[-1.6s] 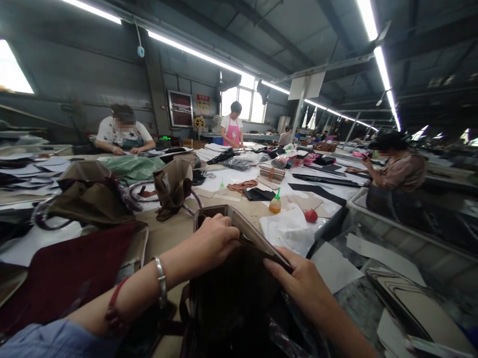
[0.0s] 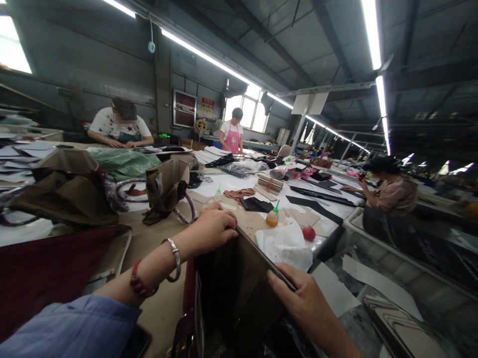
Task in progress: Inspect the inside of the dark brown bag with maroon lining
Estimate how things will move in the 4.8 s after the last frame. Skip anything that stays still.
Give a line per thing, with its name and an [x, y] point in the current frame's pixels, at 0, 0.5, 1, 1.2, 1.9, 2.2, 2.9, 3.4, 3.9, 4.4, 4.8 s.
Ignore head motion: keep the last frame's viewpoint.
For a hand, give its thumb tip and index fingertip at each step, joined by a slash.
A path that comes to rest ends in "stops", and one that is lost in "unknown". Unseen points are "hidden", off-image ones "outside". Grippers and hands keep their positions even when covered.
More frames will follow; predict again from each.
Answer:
dark brown and maroon bag: [235, 293] [234, 294] [232, 289] [233, 289] [237, 289] [238, 290] [237, 288] [235, 287] [235, 277] stops
left hand: [237, 234]/[233, 238] [237, 233]/[235, 237] [232, 231]/[224, 236] [232, 230]/[226, 234] [237, 227]/[229, 232] [239, 226]/[232, 232] [232, 227]/[228, 230] [225, 221]/[221, 228] stops
right hand: [267, 273]/[260, 278] [272, 269]/[269, 287] [270, 270]/[263, 277] [270, 269]/[261, 276] [273, 265]/[263, 265] [264, 255]/[264, 265] [246, 231]/[249, 242] [244, 233]/[247, 244] [242, 231]/[249, 244] [240, 229]/[240, 234] [231, 221]/[234, 231]

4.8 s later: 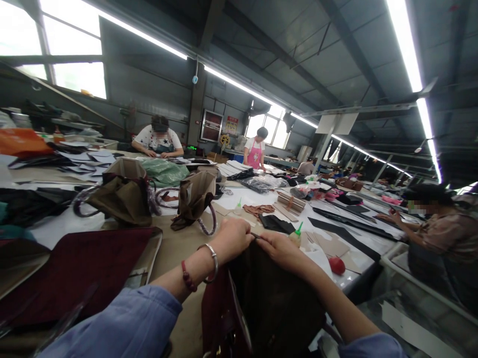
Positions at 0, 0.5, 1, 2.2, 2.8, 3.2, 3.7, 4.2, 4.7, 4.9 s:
dark brown and maroon bag: [261, 298] [261, 302] [261, 301] [264, 320] [244, 350] [237, 337] [239, 332] [232, 325] [233, 320] [235, 320]
left hand: [251, 236]/[247, 242] [246, 237]/[244, 242] [246, 236]/[245, 240] outside/[261, 264] [189, 304]/[207, 270] [193, 274]/[203, 255] [198, 261]/[203, 257] [200, 260]/[204, 254] [202, 261]/[205, 257] [206, 264]/[208, 259]
right hand: [257, 240]/[259, 250] [257, 242]/[258, 253] [257, 241]/[259, 253] [251, 235]/[253, 244] [256, 254]/[242, 239] [237, 249]/[240, 253] [236, 250]/[242, 255] [234, 241]/[236, 244] stops

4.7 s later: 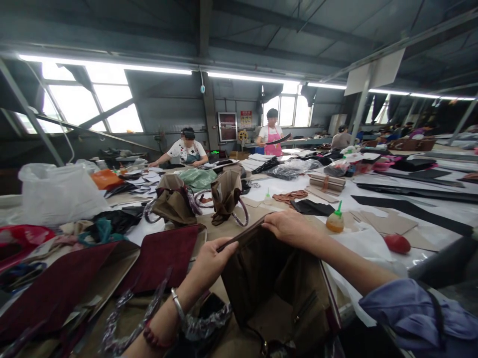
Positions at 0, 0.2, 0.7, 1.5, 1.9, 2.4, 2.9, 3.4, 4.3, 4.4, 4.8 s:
dark brown and maroon bag: [275, 290] [276, 290] [274, 290] [275, 291] [275, 291] [279, 291] [282, 295] [289, 290] [285, 291] stops
left hand: [239, 244]/[242, 242] [242, 245]/[244, 243] [242, 244]/[244, 243] [244, 246]/[247, 243] [244, 247]/[247, 244] [250, 248]/[251, 239] [258, 255]/[259, 247] [272, 254]/[274, 243] [271, 241]/[276, 240] stops

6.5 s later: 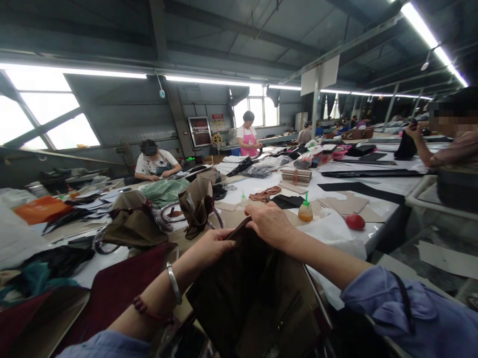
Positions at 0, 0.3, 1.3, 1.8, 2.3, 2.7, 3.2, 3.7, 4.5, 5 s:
dark brown and maroon bag: [255, 296] [255, 295] [271, 292] [272, 309] [271, 320] [271, 318] [260, 312] [267, 309] [272, 300] [277, 296]
left hand: [244, 247]/[249, 234] [243, 247]/[248, 234] [242, 232]/[250, 229] [236, 243]/[242, 248] [234, 245]/[240, 252] [235, 248]/[245, 247] [240, 244]/[243, 248] [237, 236]/[243, 238] [237, 237]/[246, 237] [243, 231]/[251, 233]
right hand: [248, 224]/[249, 217] [248, 222]/[247, 220] [277, 232]/[274, 227] [272, 236]/[257, 220] [257, 232]/[256, 232] [254, 243]/[257, 242] [250, 232]/[256, 232] [253, 241]/[258, 238] [271, 234]/[271, 232] [281, 284]/[273, 272]

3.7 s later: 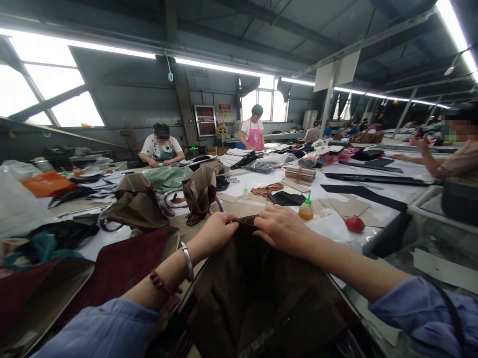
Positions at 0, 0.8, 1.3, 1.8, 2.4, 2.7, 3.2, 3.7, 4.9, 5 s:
dark brown and maroon bag: [265, 294] [270, 288] [274, 284] [270, 287] [271, 287] [265, 287] [268, 282] [268, 279] [266, 265] [266, 264]
left hand: [240, 225]/[246, 228] [241, 226]/[249, 227] [247, 221]/[254, 223] [244, 224]/[251, 226] [243, 223]/[250, 226] [242, 223]/[250, 226] [245, 221]/[251, 224] [245, 218]/[249, 221] [245, 211]/[245, 217] [245, 212]/[247, 217]
right hand: [256, 231]/[260, 229] [273, 226]/[273, 225] [278, 275]/[270, 263] [267, 229]/[261, 226] [265, 220]/[265, 221] [263, 221]/[264, 223] [262, 214]/[264, 213] [262, 216]/[262, 212] [258, 209]/[261, 211] [256, 210]/[259, 209]

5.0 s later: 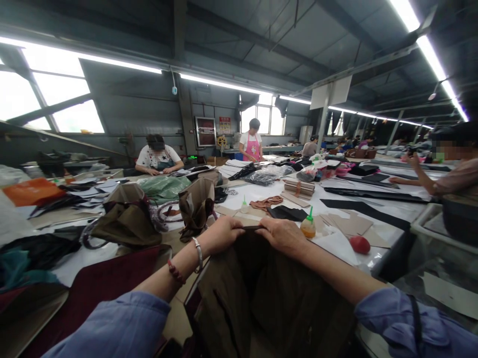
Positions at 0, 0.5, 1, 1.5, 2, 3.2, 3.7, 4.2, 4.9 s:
dark brown and maroon bag: [269, 296] [272, 294] [267, 295] [266, 292] [270, 299] outside [228, 311] [232, 341] [243, 352]
left hand: [245, 232]/[247, 238] [247, 229]/[248, 235] [244, 229]/[246, 232] [242, 228]/[238, 235] [245, 232]/[240, 240] [233, 330]/[241, 341] [224, 307]/[220, 306] [190, 335]/[197, 354] outside/[225, 322]
right hand: [258, 231]/[260, 229] [257, 231]/[255, 220] [262, 227]/[265, 230] [268, 227]/[274, 232] [268, 225]/[273, 230] unknown

